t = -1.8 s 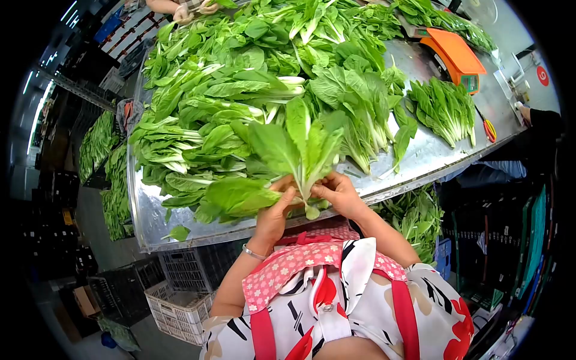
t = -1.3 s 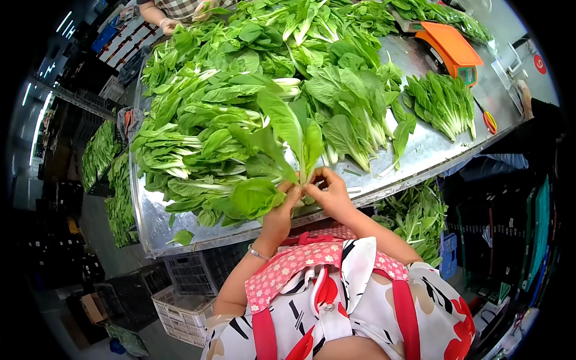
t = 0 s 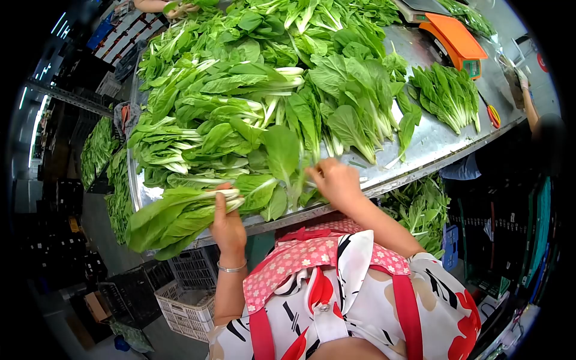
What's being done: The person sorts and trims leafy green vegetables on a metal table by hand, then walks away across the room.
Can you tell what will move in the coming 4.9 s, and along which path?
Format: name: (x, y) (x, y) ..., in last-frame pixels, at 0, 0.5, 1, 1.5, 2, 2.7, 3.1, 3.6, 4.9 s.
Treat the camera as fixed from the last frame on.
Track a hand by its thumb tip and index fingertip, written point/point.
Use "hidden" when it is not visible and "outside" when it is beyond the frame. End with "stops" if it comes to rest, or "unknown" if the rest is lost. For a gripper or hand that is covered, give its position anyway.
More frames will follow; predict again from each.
bunch of bok choy: (180, 219) (255, 163) (234, 169) (249, 165) (249, 157) (258, 179) (262, 178) (236, 167) (239, 174)
bok choy plant: (305, 124) (320, 128) (341, 120) (285, 147) hidden hidden hidden hidden hidden
bok choy plant: hidden hidden hidden hidden hidden (333, 119) (330, 119) (337, 80) (260, 150)
left hand: (215, 195)/(221, 184) (303, 180)/(304, 170) (291, 180)/(287, 170) (297, 179)/(288, 163) (299, 173)/(290, 154) (311, 183)/(311, 172) (287, 194)/(298, 182) (282, 178)/(284, 166) (292, 185)/(294, 173)
right hand: (307, 175)/(324, 174) (324, 165)/(326, 161) (322, 175)/(320, 172) (328, 159)/(333, 146) (349, 149)/(360, 141) (320, 180)/(323, 170) (341, 155)/(351, 147) (359, 139)/(352, 134) (309, 180)/(307, 173)

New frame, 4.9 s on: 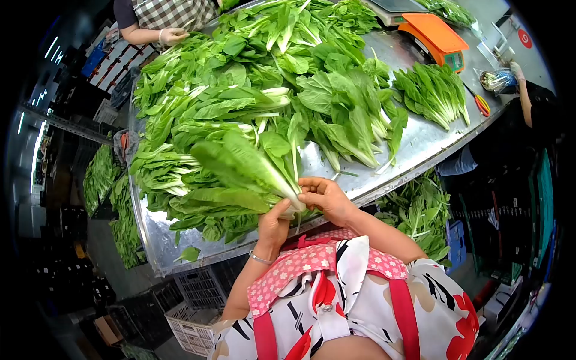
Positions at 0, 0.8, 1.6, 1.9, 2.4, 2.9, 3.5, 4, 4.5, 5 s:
bunch of bok choy: (236, 193) (194, 210) (237, 184) (244, 178) (246, 175) (264, 154) (277, 149) (260, 148) (271, 145) (249, 143)
bok choy plant: hidden hidden (331, 124) (331, 128) (290, 146) (301, 143) hidden hidden hidden hidden
left hand: (286, 200)/(288, 188) (221, 200)/(221, 188) (286, 194)/(285, 179) (293, 187)/(290, 175) (301, 182)/(300, 172) (311, 181)/(314, 165) (323, 181)/(317, 166) (305, 169)/(305, 162) (312, 176)/(308, 162) (295, 169)/(297, 159)
right hand: (301, 193)/(299, 187) (297, 202)/(300, 192) (336, 171)/(329, 164) (336, 171)/(327, 160) (318, 186)/(323, 174) (322, 189)/(326, 181) (329, 165)/(333, 154) (328, 207)/(328, 201) (325, 179)/(330, 171) (319, 199)/(322, 190)

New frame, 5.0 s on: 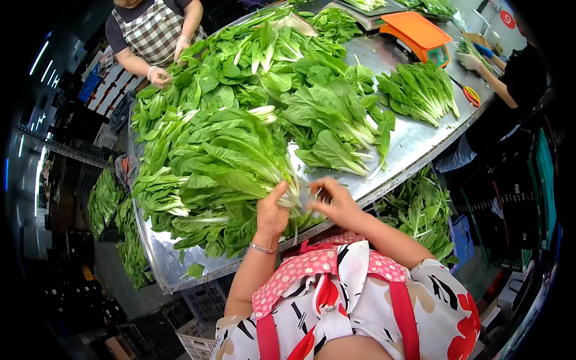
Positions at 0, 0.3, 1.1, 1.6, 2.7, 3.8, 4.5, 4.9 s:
bunch of bok choy: (239, 162) (234, 160) (363, 110) (431, 117) (426, 92) (411, 83) stops
bunch of bok choy: hidden hidden hidden hidden hidden (337, 131) (321, 138) (318, 145)
left hand: (284, 183)/(285, 173) (279, 184)/(281, 176) (366, 191)/(358, 148) (416, 188)/(426, 160) (396, 164)/(402, 155) (327, 203)/(331, 195) (317, 199)/(315, 191) (337, 184)/(339, 177)
right hand: (309, 210)/(311, 201) (303, 218)/(300, 214) (368, 135)/(349, 131) (424, 137)/(408, 135) (413, 115)/(424, 89) (375, 166)/(377, 160) (353, 166)/(354, 160) (346, 179)/(335, 181)

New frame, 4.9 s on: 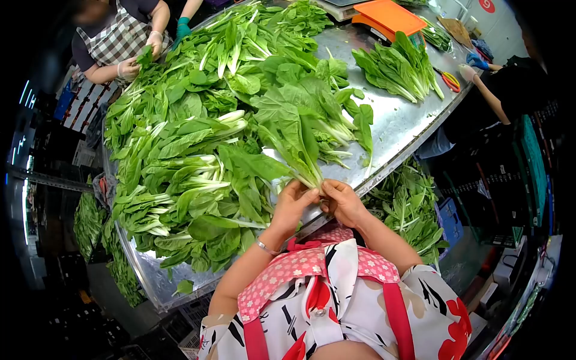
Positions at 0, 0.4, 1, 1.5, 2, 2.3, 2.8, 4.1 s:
bunch of bok choy: (292, 148) (247, 165) (261, 163) (208, 205) (228, 207) (221, 210) (239, 191) (202, 203)
bok choy plant: hidden hidden hidden (286, 151) (281, 143) (271, 145) (278, 161) hidden
left hand: (317, 189)/(317, 180) (292, 183)/(290, 178) (292, 199)/(292, 193) (240, 202)/(239, 197) (279, 201)/(270, 195) (278, 200)/(272, 191) (290, 197)/(287, 187) (248, 204)/(240, 195)
right hand: (326, 182)/(314, 185) (337, 173)/(336, 174) (302, 204)/(299, 195) (318, 187)/(321, 187) (309, 168)/(312, 168) (302, 182)/(300, 179) (303, 198)/(305, 190) (315, 184)/(319, 185)

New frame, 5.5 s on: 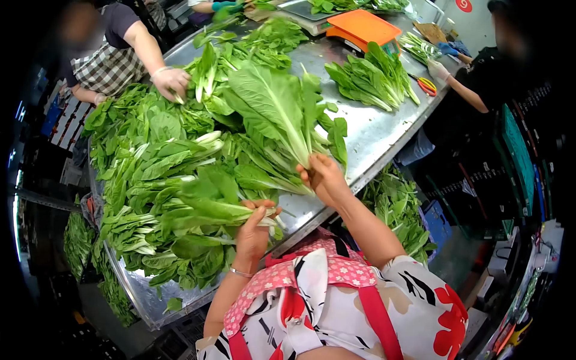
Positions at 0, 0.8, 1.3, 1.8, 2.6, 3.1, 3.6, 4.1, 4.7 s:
bunch of bok choy: (212, 205) (215, 207) (205, 206) (193, 210) (198, 221) (172, 225) (190, 231) (213, 228) (194, 219)
large bok choy plant: (275, 112) (225, 162) (218, 175) (198, 190) hidden hidden hidden hidden hidden
left hand: (262, 209)/(254, 206) (264, 212)/(255, 208) (251, 213)/(241, 212) (241, 226)/(239, 225) (243, 233)/(237, 221) (208, 226)/(201, 215) (239, 244)/(227, 233) (256, 251)/(247, 234) (235, 236)/(232, 223)
right hand: (314, 156)/(306, 159) (270, 207)/(275, 197) (272, 222)/(277, 218) (273, 217)/(280, 201) (251, 230)/(253, 225) (280, 235)/(286, 232) (223, 232)/(225, 224) (246, 168)/(241, 163) (263, 228)/(258, 204)

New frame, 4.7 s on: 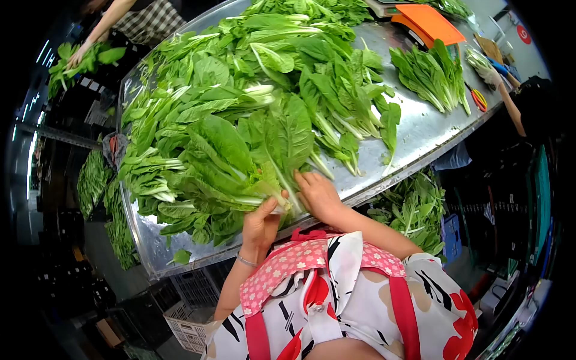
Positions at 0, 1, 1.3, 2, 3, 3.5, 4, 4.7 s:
bunch of bok choy: (229, 171) (252, 150) (276, 139) (386, 113) (412, 82) stops
bok choy plant: (328, 103) (343, 98) (295, 122) hidden hidden hidden hidden hidden
bok choy plant: hidden hidden hidden hidden (322, 111) (321, 112) (327, 109) (307, 117)
left hand: (271, 199)/(270, 183) (293, 171)/(292, 158) (318, 168)/(314, 153) (369, 189)/(362, 147) (347, 195)/(352, 184) (342, 189)/(344, 174) (337, 162)/(338, 148) (332, 160)/(329, 148)
right hand: (298, 196)/(299, 170) (359, 150)/(350, 147) (330, 176)/(330, 163) (370, 148)/(378, 132) (399, 148)/(404, 142) (345, 150)/(347, 146) (345, 161)/(339, 160) (356, 140)/(361, 129)

